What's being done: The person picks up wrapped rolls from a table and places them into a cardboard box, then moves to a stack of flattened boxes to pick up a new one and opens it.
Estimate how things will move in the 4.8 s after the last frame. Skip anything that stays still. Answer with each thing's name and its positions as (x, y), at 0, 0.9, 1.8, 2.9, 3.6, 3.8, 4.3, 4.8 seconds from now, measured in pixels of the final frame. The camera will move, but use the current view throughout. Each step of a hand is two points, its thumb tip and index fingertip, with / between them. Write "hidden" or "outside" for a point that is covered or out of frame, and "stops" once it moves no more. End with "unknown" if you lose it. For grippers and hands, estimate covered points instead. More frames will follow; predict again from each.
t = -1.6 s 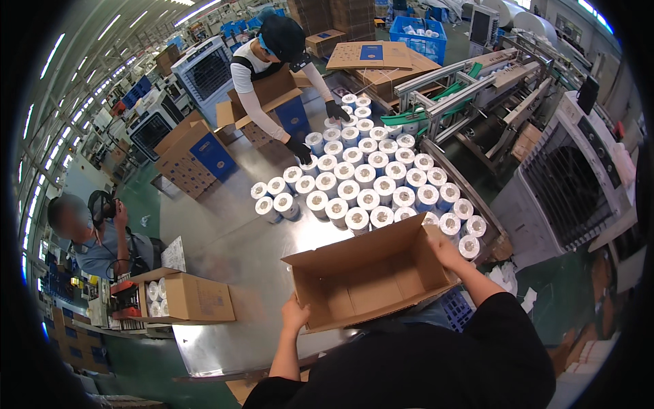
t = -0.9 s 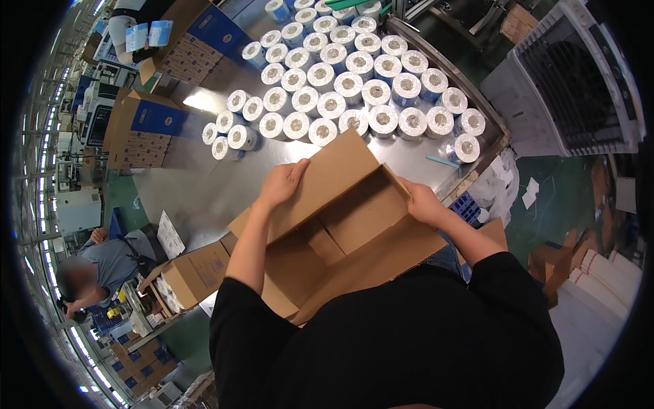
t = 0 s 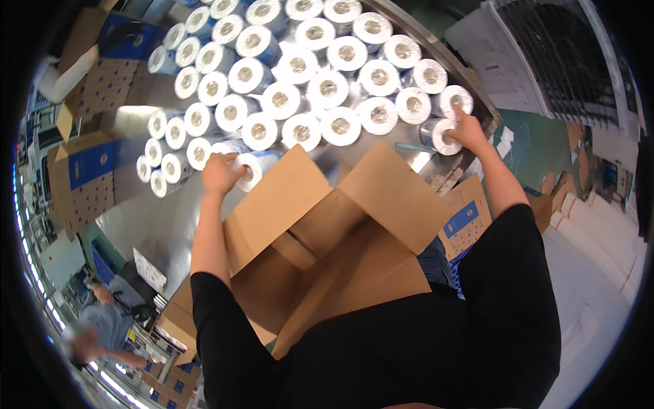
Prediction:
pair of wrapped paper rolls: (240, 166) (274, 277) (269, 273) stops
pair of wrapped paper rolls: (448, 121) (303, 255) (292, 254) stops
pair of wrapped paper rolls: (280, 131) (280, 131) (235, 142) (306, 231) (319, 228) (314, 236) (304, 240) (304, 240)
pair of wrapped paper rolls: (421, 91) (421, 91) (419, 90) (329, 287) (345, 209) (346, 202) (327, 220) (327, 220)
pair of wrapped paper rolls: hidden hidden hidden (188, 166) (188, 166) (188, 166) (191, 165) (160, 197)
pair of wrapped paper rolls: hidden hidden hidden (377, 103) (377, 103) (377, 103) (377, 103) (392, 100)
left hand: (240, 171)/(232, 158) (290, 276)/(285, 265) (236, 141)/(225, 134) (320, 225)/(317, 210) (307, 235)/(306, 218) (312, 250)/(307, 226) (202, 161)/(183, 154) (148, 223)/(141, 210)
right hand: (452, 133)/(455, 104) (302, 259)/(296, 248) (411, 101)/(430, 78) (357, 294)/(323, 285) (353, 224)/(345, 214) (355, 218)/(348, 206) (307, 202)/(298, 191) (388, 116)/(397, 90)

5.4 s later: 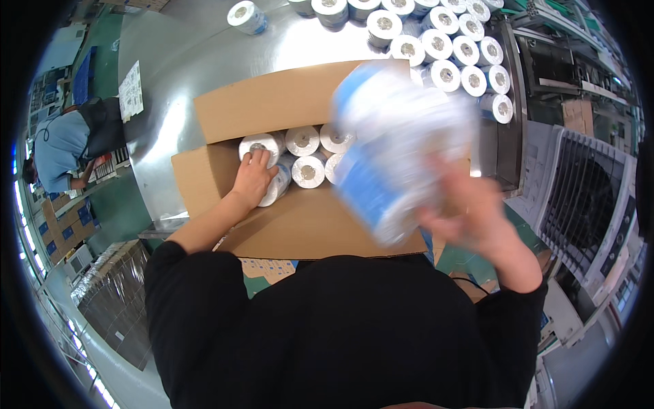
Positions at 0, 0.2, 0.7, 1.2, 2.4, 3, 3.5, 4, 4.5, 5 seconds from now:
pair of wrapped paper rolls: (399, 153) (309, 176) (294, 168) (294, 168) (294, 168) (294, 168) (294, 168) (294, 168) hidden hidden
pair of wrapped paper rolls: hidden (406, 67) (406, 67) (406, 67) (332, 164) (329, 157) stops
pair of wrapped paper rolls: hidden (439, 89) (439, 89) (431, 98) (372, 160) (372, 154) stops
pair of wrapped paper rolls: hidden hidden hidden hidden (352, 17) (364, 18) outside (228, 183) (235, 180) (232, 177)
pair of wrapped paper rolls: hidden hidden hidden hidden (451, 65) (446, 70) (380, 82) (460, 42) (278, 177) (273, 164)
left hand: (266, 177)/(270, 170) (263, 179)/(269, 171) (391, 77)/(393, 63) (404, 79)/(405, 68) (339, 171)/(349, 157) (365, 32)/(368, 18) outside (232, 199)/(232, 178) (239, 189)/(241, 177) (305, 12)/outside
right hand: (431, 203)/(435, 151) (327, 197)/(315, 166) (435, 96)/(440, 85) (432, 112)/(441, 85) (373, 179)/(374, 158) (429, 73)/(445, 72) (395, 99)/(383, 75) (472, 67)/(485, 35) (291, 200)/(279, 162) (411, 55)/(422, 52)

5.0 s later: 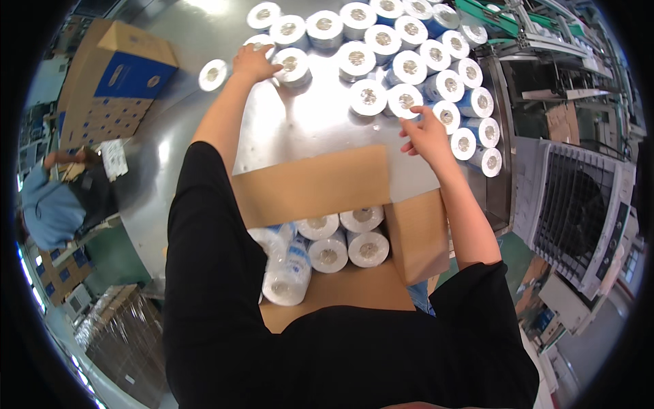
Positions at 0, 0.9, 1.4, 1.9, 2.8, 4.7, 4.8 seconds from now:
brown cardboard box with blue print: (332, 235) (332, 235) (332, 235) (332, 235) (300, 189) hidden hidden
brown cardboard box with blue print: hidden hidden hidden (231, 373) (231, 373) (300, 289) (301, 293)
pair of wrapped paper rolls: (276, 59) (293, 293) (319, 252) (318, 264) (318, 264) hidden hidden
pair of wrapped paper rolls: (386, 100) (404, 105) (416, 281) (369, 234) (315, 217) hidden hidden
left hand: (283, 68)/(274, 46) (262, 267)/(269, 250) (325, 260)/(328, 249) (275, 258)/(266, 239) (280, 169)/(253, 151) (346, 259)/(334, 253) (348, 261)/(336, 257)
right hand: (401, 122)/(411, 112) (406, 114)/(413, 91) (445, 283)/(456, 244) (377, 243)/(380, 209) (382, 222)/(395, 192) (402, 253)/(402, 243) (402, 253)/(401, 242)

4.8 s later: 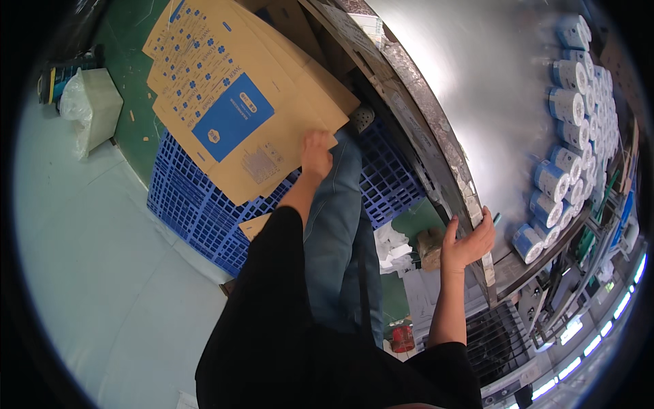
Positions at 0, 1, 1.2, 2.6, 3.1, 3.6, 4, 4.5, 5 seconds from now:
brown cardboard box with blue print: (243, 109) (120, 102) hidden hidden (601, 120) (615, 165) (580, 95) (555, 67) (561, 178)
left hand: (329, 152)/(327, 131) (154, 183)/(154, 161) (310, 262)/(324, 200) unknown
right hand: (459, 217)/(484, 207) (449, 218)/(411, 171) (567, 375)/(569, 254) (598, 308)/(606, 306) (574, 161)/(568, 151) (606, 229)/(600, 219) (621, 217)/(598, 172) unknown

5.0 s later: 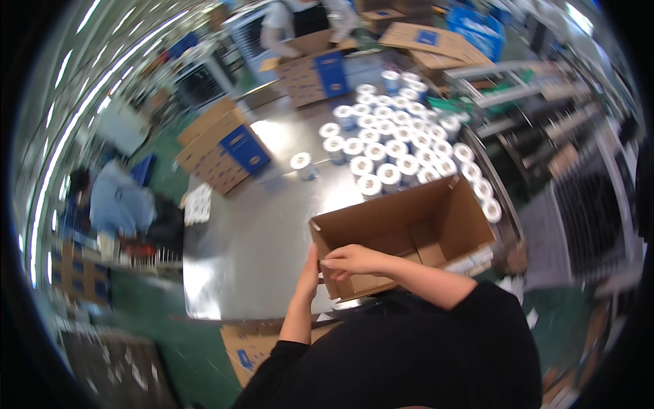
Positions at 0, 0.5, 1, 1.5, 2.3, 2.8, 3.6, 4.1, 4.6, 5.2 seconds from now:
brown cardboard box with blue print: (401, 237) (392, 239) (401, 218) (379, 267) (392, 273) (363, 261) stops
pair of wrapped paper rolls: hidden hidden hidden (415, 185) (425, 192) (421, 183) (335, 272) (328, 271) stops
pair of wrapped paper rolls: hidden hidden hidden (478, 211) (478, 211) (478, 228) (390, 261) (353, 259) stops
pair of wrapped paper rolls: hidden hidden hidden hidden hidden hidden (363, 192) (363, 192) (360, 198) (395, 250)
pair of wrapped paper rolls: hidden hidden hidden hidden hidden hidden (446, 195) (446, 195) (448, 203) (466, 140)
left hand: (313, 245)/(329, 252) (321, 259)/(324, 258) (343, 252)/(333, 247) (381, 234)/(372, 199) (421, 208)/(431, 197) (420, 191)/(422, 185) (335, 282)/(333, 279) (364, 191)/(353, 189) (361, 198)/(353, 200) (377, 247)/(376, 246)
right hand: (324, 261)/(323, 264) (484, 213)/(482, 207) (461, 209)/(465, 206) (449, 243)/(449, 232) (442, 248)/(445, 240) (472, 232)/(486, 223) (403, 269)/(392, 253) (349, 280)/(341, 274) (447, 215)/(451, 195) (475, 163)/(484, 139)

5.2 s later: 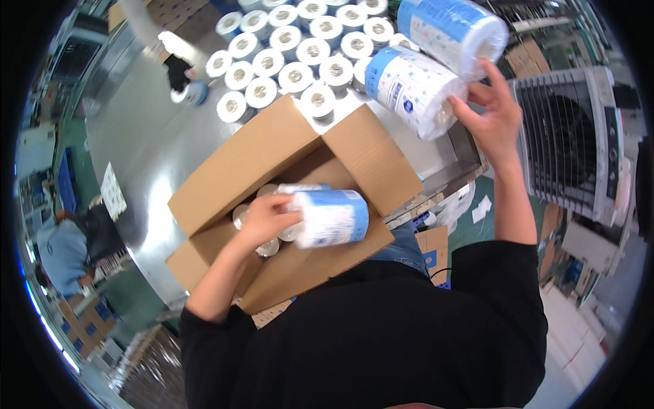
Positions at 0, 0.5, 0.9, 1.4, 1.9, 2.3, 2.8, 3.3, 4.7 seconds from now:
pair of wrapped paper rolls: (322, 215) (305, 202) (294, 204) (294, 204) (294, 204) (294, 204) (294, 204) (294, 204) hidden
pair of wrapped paper rolls: (434, 63) (329, 196) (323, 194) stops
pair of wrapped paper rolls: hidden (268, 101) (268, 101) (306, 87) (206, 185) (234, 247) stops
pair of wrapped paper rolls: (422, 85) (422, 85) (422, 85) (405, 94) (411, 84) (289, 241) (255, 230) stops
pair of wrapped paper rolls: hidden hidden hidden (242, 106) (242, 106) (242, 106) (242, 106) (244, 109) (289, 213)
pair of wrapped paper rolls: hidden hidden hidden hidden hidden (349, 72) (349, 72) (369, 74) (386, 109)
left hand: (298, 217)/(297, 209) (310, 213)/(311, 199) (288, 107)/(280, 96) (312, 105)/(302, 94) (169, 180)/(183, 163) (243, 260)/(239, 247) (226, 130)/(219, 122) (259, 105)/(241, 100) (291, 232)/(290, 216)
right hand: (446, 103)/(468, 61) (332, 210)/(328, 188) (381, 100)/(381, 96) (414, 109)/(424, 92) (418, 98)/(428, 76) (309, 256)/(283, 227) (256, 205)/(250, 197) (378, 90)/(364, 63) (382, 124)/(389, 92)

